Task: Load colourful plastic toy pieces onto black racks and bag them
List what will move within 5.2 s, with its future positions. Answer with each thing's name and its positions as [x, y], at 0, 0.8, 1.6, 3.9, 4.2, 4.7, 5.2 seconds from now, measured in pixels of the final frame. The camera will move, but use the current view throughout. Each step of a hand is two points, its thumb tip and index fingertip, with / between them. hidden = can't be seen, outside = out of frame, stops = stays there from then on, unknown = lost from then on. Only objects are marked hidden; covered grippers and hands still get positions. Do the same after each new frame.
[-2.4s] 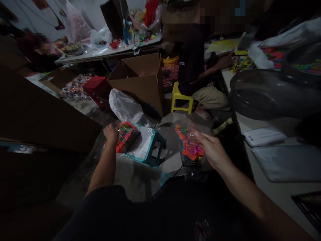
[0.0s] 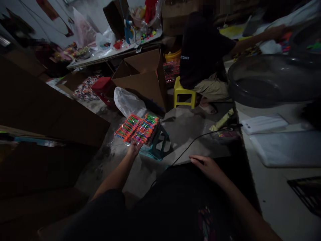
left hand: [136, 141]/[138, 139] [283, 221]/[272, 214] outside unknown
right hand: [191, 159]/[187, 158] outside unknown

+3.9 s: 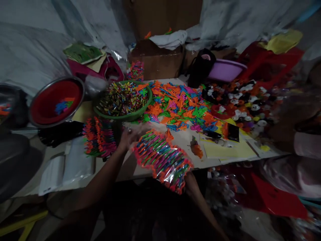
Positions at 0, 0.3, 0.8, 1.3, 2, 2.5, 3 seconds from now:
black rack loaded with colourful toy pieces: [161, 159] [161, 154] [159, 146] [159, 145] [140, 146] [151, 141] [156, 141]
clear plastic bag: [157, 155] [157, 150] [156, 142] [155, 140] [137, 139] [149, 134] [154, 136]

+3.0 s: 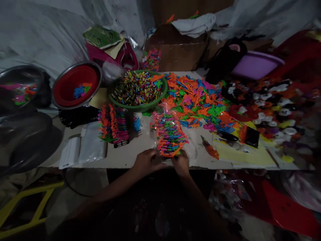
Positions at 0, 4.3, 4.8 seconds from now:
clear plastic bag: [168, 130] [186, 146] hidden
left hand: [165, 162]/[159, 155] [154, 137]/[154, 138] [152, 133]/[152, 133]

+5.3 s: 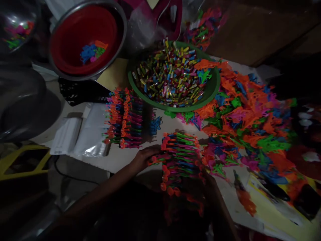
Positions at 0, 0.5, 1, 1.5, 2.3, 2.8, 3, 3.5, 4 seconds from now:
pink plastic toy piece: hidden hidden hidden hidden [161, 153] [168, 154] [169, 154] [158, 152] [145, 157]
small bunch of green and pink toy pieces: hidden hidden hidden hidden hidden hidden hidden [215, 162] [220, 156]
green plastic toy piece: [160, 159] [157, 159] [158, 158] [158, 159] hidden hidden hidden hidden [154, 168]
left hand: [159, 158]/[163, 152] [159, 155]/[160, 151] [161, 154]/[161, 151] [159, 154]/[163, 150] [161, 155]/[164, 150] [162, 153]/[166, 152] [163, 154]/[168, 149] [156, 155]/[158, 153] [145, 160]/[149, 154]
right hand: [195, 174]/[193, 167] [195, 150]/[191, 154] [196, 152]/[188, 158] [195, 157]/[193, 152] [200, 157]/[197, 152] [200, 157]/[196, 153] [199, 157]/[196, 152] [233, 162]/[231, 157] [221, 152]/[223, 144]

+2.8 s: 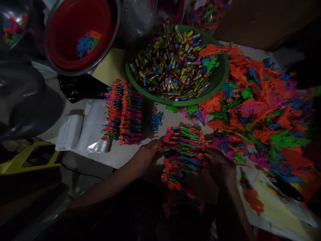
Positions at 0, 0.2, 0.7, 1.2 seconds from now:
pink plastic toy piece: [170, 150] [171, 150] [159, 148] [146, 153]
small bunch of green and pink toy pieces: hidden hidden [220, 159] [226, 153]
left hand: [163, 149]/[167, 148] [164, 150]/[169, 146] [157, 151]/[159, 149] [145, 156]/[149, 150]
right hand: [204, 154]/[200, 150] [202, 153]/[200, 148] [241, 159]/[239, 154] [228, 149]/[230, 140]

